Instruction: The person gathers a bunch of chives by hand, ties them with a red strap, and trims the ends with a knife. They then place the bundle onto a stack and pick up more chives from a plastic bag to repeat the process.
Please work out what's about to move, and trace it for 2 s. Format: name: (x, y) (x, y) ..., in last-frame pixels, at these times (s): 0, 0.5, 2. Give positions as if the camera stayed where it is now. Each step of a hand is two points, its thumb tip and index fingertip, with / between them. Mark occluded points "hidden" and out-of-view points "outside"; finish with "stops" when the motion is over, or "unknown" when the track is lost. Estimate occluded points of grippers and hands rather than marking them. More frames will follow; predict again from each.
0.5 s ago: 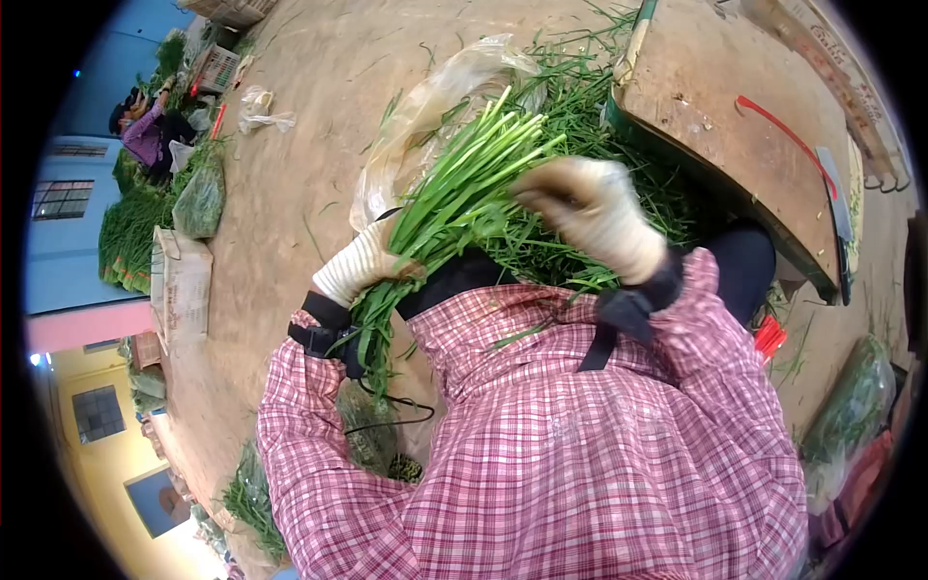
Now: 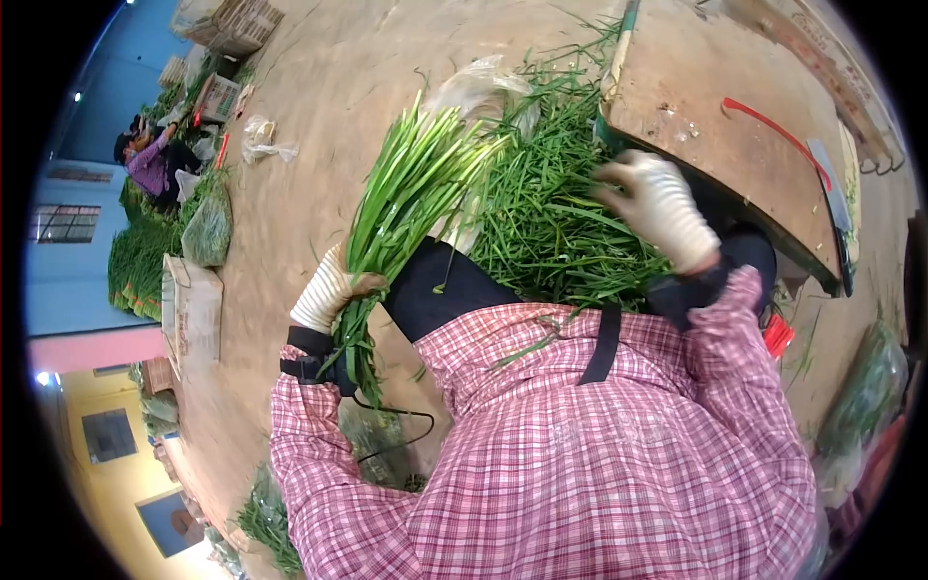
bunch of green chives: (399, 210) (418, 218) (475, 232)
left hand: (383, 272)/(382, 248) (395, 286)/(394, 263) (428, 311)/(437, 276)
right hand: (598, 192)/(601, 169) (628, 199)/(637, 195) (546, 221)/(545, 202)

